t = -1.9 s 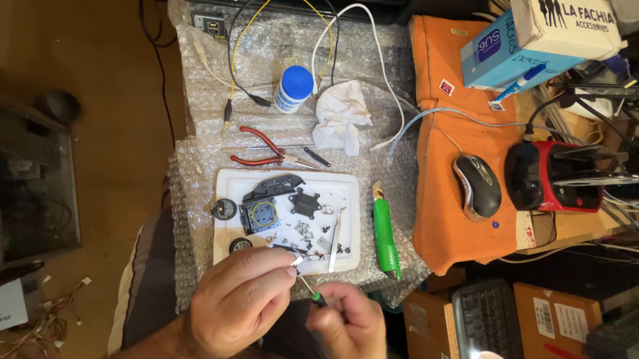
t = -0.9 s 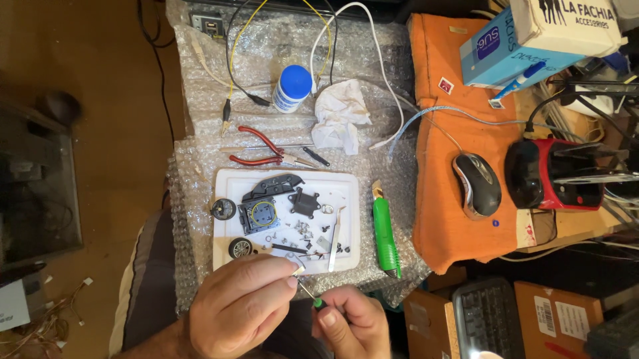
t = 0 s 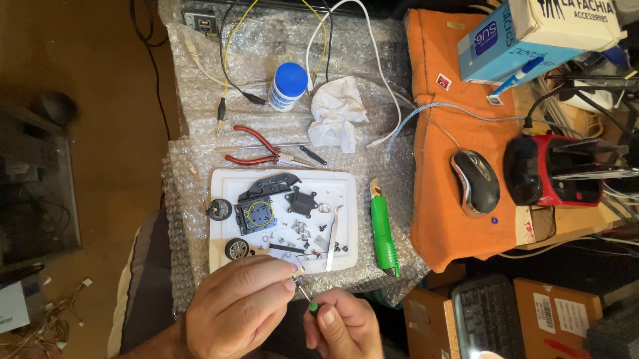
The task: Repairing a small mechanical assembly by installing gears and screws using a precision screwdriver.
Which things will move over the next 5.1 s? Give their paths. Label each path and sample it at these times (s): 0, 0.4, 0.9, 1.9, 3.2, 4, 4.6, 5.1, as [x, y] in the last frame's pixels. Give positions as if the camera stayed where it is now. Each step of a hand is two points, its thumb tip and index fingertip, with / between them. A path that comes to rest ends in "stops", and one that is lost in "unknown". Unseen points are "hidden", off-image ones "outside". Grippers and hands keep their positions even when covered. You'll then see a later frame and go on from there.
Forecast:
green and black precision screwdriver: [313, 307] [315, 307] [315, 308] [298, 293] [285, 302] [277, 324] [282, 328] [295, 240]
small flat metal bracket: [299, 272] [298, 272] [299, 275] [275, 251] [270, 286] [271, 301] [264, 305] [246, 293]
left hand: [287, 291]/[290, 286] [285, 289]/[290, 286] [288, 291]/[290, 289] [266, 262]/[271, 260] [263, 310]/[269, 297] [261, 306]/[267, 307] [258, 302]/[257, 301] [237, 296]/[232, 300]
right hand: [324, 309]/[307, 324] [318, 313]/[303, 318] [319, 316]/[315, 319] [297, 307]/[287, 298] [274, 298]/[277, 290] [277, 314]/[277, 306] [270, 321]/[268, 302] [288, 241]/[286, 229]

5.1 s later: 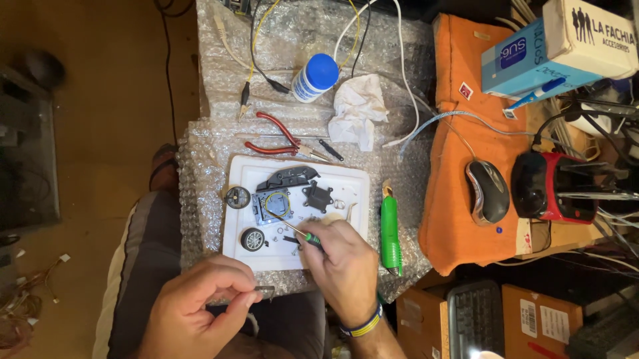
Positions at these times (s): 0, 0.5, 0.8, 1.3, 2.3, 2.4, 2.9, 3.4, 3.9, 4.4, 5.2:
green and black precision screwdriver: [310, 237] [381, 268] [334, 327] [325, 322] [346, 322] [346, 321] [344, 319] [341, 321] [338, 321] [349, 320] [336, 229]
small flat metal bracket: [264, 289] [263, 299] [290, 317] [289, 320] [305, 318] [307, 317] [306, 326] [302, 321] [301, 320] [292, 328] [273, 328]
left hand: [255, 291]/[249, 295] [249, 295]/[247, 301] [277, 314]/[277, 316] [281, 329]/[285, 311] [282, 317]/[282, 302] [270, 298]/[272, 303] [275, 317]/[271, 311] [288, 327]/[284, 320] [293, 329]/[296, 318] [282, 338]/[287, 325] [259, 333]/[268, 320]
right hand: [302, 238]/[301, 226] [365, 264]/[356, 254] [308, 342]/[306, 307] [297, 331]/[300, 315] [316, 327]/[318, 313] [317, 325]/[318, 312] [317, 324]/[316, 313] [313, 327]/[312, 310] [309, 327]/[311, 314] [323, 323]/[321, 310] [330, 243]/[341, 238]

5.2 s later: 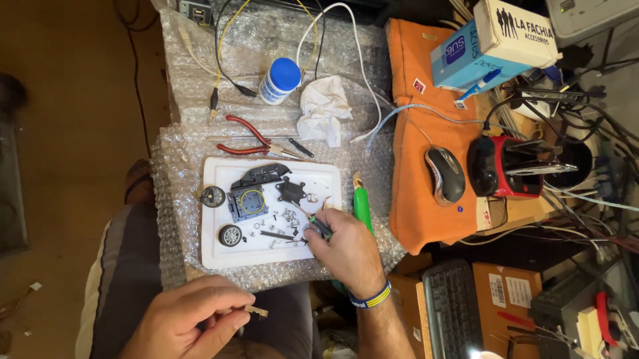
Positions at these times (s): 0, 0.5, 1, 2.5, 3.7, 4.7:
green and black precision screwdriver: [313, 219] [320, 215] [367, 226] [341, 263] [295, 208] [345, 267]
small flat metal bracket: [257, 310] [256, 298] [251, 265] [302, 271] [272, 264] [284, 266]
left hand: [244, 315]/[251, 302] [247, 305]/[251, 293] [252, 280]/[244, 273] [298, 273]/[290, 287] [266, 283]/[263, 274] [279, 281]/[274, 276]
right hand: [308, 233]/[318, 228] [312, 225]/[315, 214] [348, 240]/[346, 237] [308, 271]/[308, 266] [296, 221]/[301, 206] [311, 274]/[316, 266]

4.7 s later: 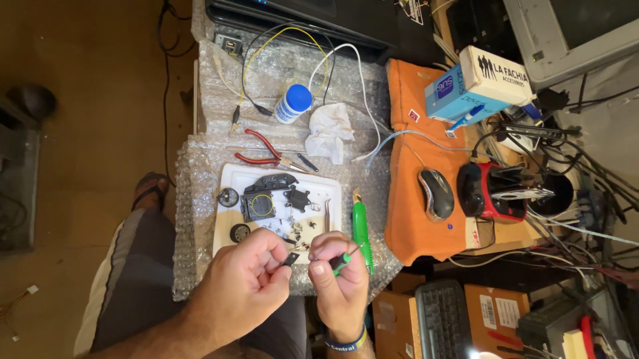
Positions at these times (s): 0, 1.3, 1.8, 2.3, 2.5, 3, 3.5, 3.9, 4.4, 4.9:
green and black precision screwdriver: [345, 258] [354, 287] [354, 286] [348, 294] [347, 298] [349, 291] [335, 285] [309, 281] [310, 278] [312, 285]
small flat metal bracket: [291, 259] [312, 273] [315, 279] [315, 284] [314, 286] [314, 283] [303, 277] [278, 246] [286, 250] [292, 259]
tiny gray gear piece: hidden [315, 270] [318, 277] [319, 282] [317, 286] [317, 282] [305, 274] [280, 245] [288, 249] [294, 259]
left hand: [285, 272]/[281, 267] [299, 289]/[306, 278] [302, 307]/[312, 279] [302, 315]/[312, 283] [298, 316]/[309, 284] [302, 315]/[308, 286] [291, 284]/[295, 275] [273, 249]/[271, 247] [275, 257]/[275, 254] [283, 270]/[283, 264]
right hand: [316, 262]/[320, 257] [310, 276]/[319, 270] [321, 281]/[321, 280] [325, 291]/[310, 279] [316, 291]/[310, 281] [316, 285]/[315, 283] [304, 290]/[309, 262] [308, 292]/[318, 277] [309, 288]/[319, 278] [314, 296]/[317, 284]

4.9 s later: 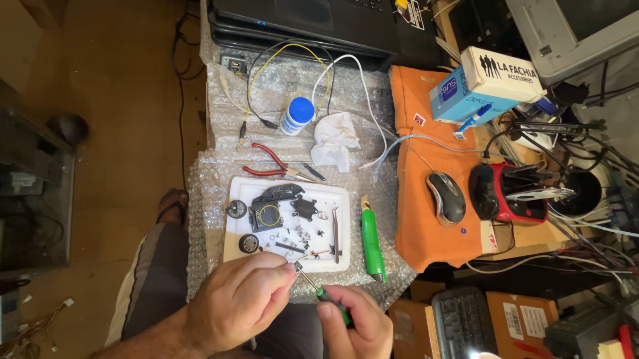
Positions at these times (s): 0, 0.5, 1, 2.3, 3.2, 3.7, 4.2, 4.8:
green and black precision screwdriver: [321, 292] [320, 301] [318, 304] [316, 294] [331, 249] [335, 248] [351, 252] [343, 246]
small flat metal bracket: [297, 266] [302, 273] [301, 273] [295, 268] [313, 227] hidden hidden [317, 242]
tiny gray gear piece: [299, 266] [304, 273] [303, 273] [297, 267] [314, 226] hidden hidden hidden
left hand: [289, 278]/[288, 271] [291, 284]/[294, 278] [292, 283]/[290, 284] [287, 276]/[283, 278] [308, 234]/[304, 237] [302, 235]/[303, 233] [304, 235]/[306, 233] [308, 239]/[312, 239]
right hand: [322, 304]/[325, 291] [316, 312]/[319, 303] [309, 319]/[319, 308] [311, 300]/[319, 286] [337, 255]/[334, 244] [332, 256]/[340, 244] [341, 257]/[337, 253] [319, 250]/[323, 252]

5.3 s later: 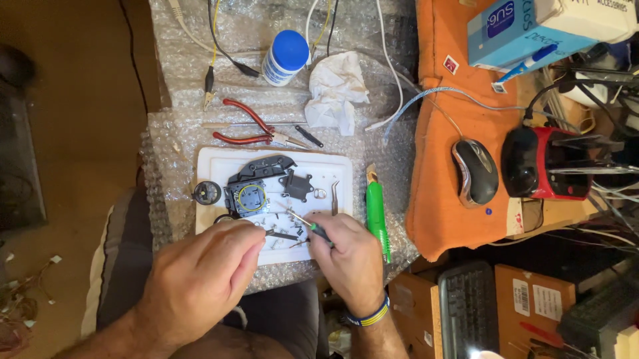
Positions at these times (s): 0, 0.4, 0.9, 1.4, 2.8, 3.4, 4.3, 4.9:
green and black precision screwdriver: [313, 227] [305, 228] [335, 226] [381, 245] [372, 293] [383, 313] [379, 330] [388, 327]
small flat metal bracket: hidden hidden hidden [323, 260] [330, 269] [341, 279] [348, 295] [351, 302]
left hand: [254, 241]/[260, 233] [252, 244]/[258, 235] [266, 253]/[268, 247] [314, 272]/[311, 273] [332, 285]/[328, 269] [327, 306]/[332, 282] [334, 324]/[339, 301] [335, 339]/[338, 310]
right hand: [315, 233]/[308, 218] [312, 231]/[302, 217] [323, 227]/[324, 221] [355, 256]/[345, 252] [341, 263]/[344, 257] [346, 280]/[354, 273] [356, 302]/[353, 293] [357, 309]/[350, 295]

